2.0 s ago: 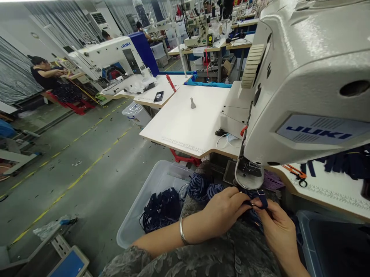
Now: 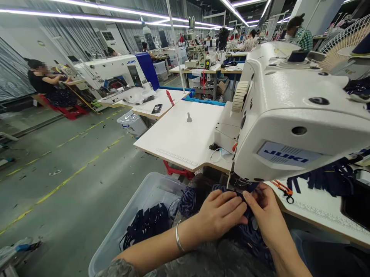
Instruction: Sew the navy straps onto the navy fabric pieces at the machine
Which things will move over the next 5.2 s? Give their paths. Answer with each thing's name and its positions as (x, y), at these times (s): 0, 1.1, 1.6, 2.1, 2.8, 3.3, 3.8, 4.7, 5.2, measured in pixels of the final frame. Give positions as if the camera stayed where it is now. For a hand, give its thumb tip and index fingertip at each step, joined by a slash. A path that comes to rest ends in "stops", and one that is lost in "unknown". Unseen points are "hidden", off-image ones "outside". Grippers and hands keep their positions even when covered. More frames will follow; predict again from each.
navy patterned fabric piece: (250, 231) (251, 230) (252, 228) (251, 228) (252, 228) (244, 229) (241, 231) hidden hidden
navy strap: (250, 189) (249, 186) (249, 187) (249, 188) (249, 187) (268, 225) (263, 234) hidden hidden
navy patterned fabric piece: hidden hidden hidden hidden hidden hidden hidden (222, 209) (246, 226)
left hand: (245, 221)/(246, 206) (247, 206)/(245, 189) (246, 206)/(246, 189) (246, 206)/(243, 188) (249, 209)/(247, 190) (245, 207)/(243, 206) (240, 208)/(241, 209) (206, 191)/(204, 184) (182, 205)/(180, 201)
right hand: (246, 193)/(251, 187) (250, 176)/(245, 174) (249, 176)/(245, 171) (250, 175)/(245, 170) (249, 178)/(246, 172) (258, 235)/(255, 232) (253, 240)/(249, 238) unknown

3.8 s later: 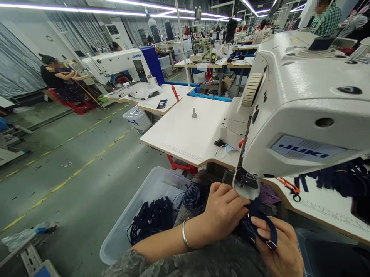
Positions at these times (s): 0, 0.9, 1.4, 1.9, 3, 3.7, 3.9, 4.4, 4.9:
navy patterned fabric piece: hidden (226, 204) (249, 221) (263, 228) (243, 219) (258, 217) (256, 219) (259, 222) (258, 221)
left hand: (247, 203)/(247, 204) (210, 186)/(208, 179) (186, 199)/(185, 195) (225, 219)/(219, 212) (264, 229)/(258, 248) (264, 222)/(249, 216) (245, 203)/(252, 193) (239, 200)/(249, 190) (240, 200)/(248, 188)

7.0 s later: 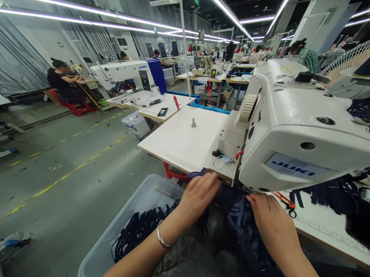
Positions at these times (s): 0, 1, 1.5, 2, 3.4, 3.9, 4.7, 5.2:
navy patterned fabric piece: (240, 219) (249, 233) (257, 225) (257, 228) (258, 242) (249, 239) (252, 239) (257, 237)
navy strap: hidden hidden hidden (290, 188) (281, 208) (262, 196) (258, 196) (252, 196)
left hand: (209, 191)/(220, 184) (231, 207)/(244, 199) (229, 202)/(243, 196) (232, 205)/(246, 199) (241, 218)/(250, 214) (244, 223)/(251, 219) (243, 220)/(252, 214) (246, 219)/(254, 206)
right hand: (249, 199)/(250, 201) (254, 192)/(260, 197) (275, 188)/(273, 190) (289, 173)/(293, 173) (280, 201)/(276, 202) (256, 194)/(260, 199) (255, 193)/(260, 200) (254, 189)/(251, 189)

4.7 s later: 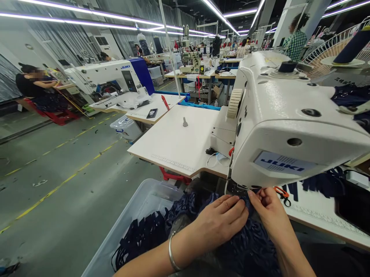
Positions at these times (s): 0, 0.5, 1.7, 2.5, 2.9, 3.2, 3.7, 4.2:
navy patterned fabric piece: (250, 239) (251, 234) (241, 229) (249, 238) (250, 238) (249, 235) (246, 235) (224, 220)
navy strap: (253, 192) (247, 192) (244, 188) (246, 189) (247, 190) (247, 190) (247, 190) hidden
left hand: (239, 219)/(248, 212) (242, 217)/(249, 203) (251, 213)/(247, 195) (249, 217)/(246, 203) (254, 216)/(247, 197) (255, 215)/(248, 196) (255, 215)/(246, 196) (225, 202)/(220, 199)
right hand: (249, 190)/(255, 195) (248, 185)/(246, 185) (244, 170)/(244, 164) (248, 181)/(245, 173) (248, 177)/(242, 170) (248, 175)/(243, 166) (248, 175)/(244, 165) (242, 176)/(241, 166)

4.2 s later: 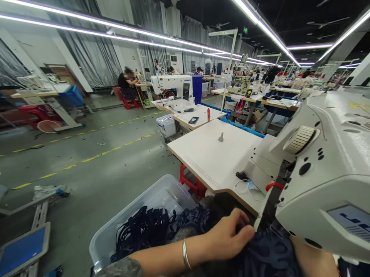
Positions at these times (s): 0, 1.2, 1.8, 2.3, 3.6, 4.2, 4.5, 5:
navy patterned fabric piece: (269, 252) outside outside outside outside outside outside outside
navy strap: hidden (287, 266) (271, 265) outside (290, 276) outside outside outside
left hand: (257, 237)/(249, 230) (249, 235)/(247, 233) (263, 269)/(267, 273) outside outside/(281, 274) outside outside outside
right hand: (283, 219)/(283, 207) outside outside/(273, 270) outside outside outside outside outside

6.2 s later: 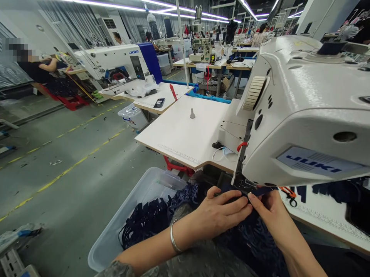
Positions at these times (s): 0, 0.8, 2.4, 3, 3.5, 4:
navy patterned fabric piece: (254, 235) (257, 235) hidden hidden (252, 227) (248, 226)
left hand: (238, 214)/(251, 210) (251, 208)/(250, 191) unknown
right hand: (251, 193)/(256, 187) (255, 178)/(251, 174) unknown

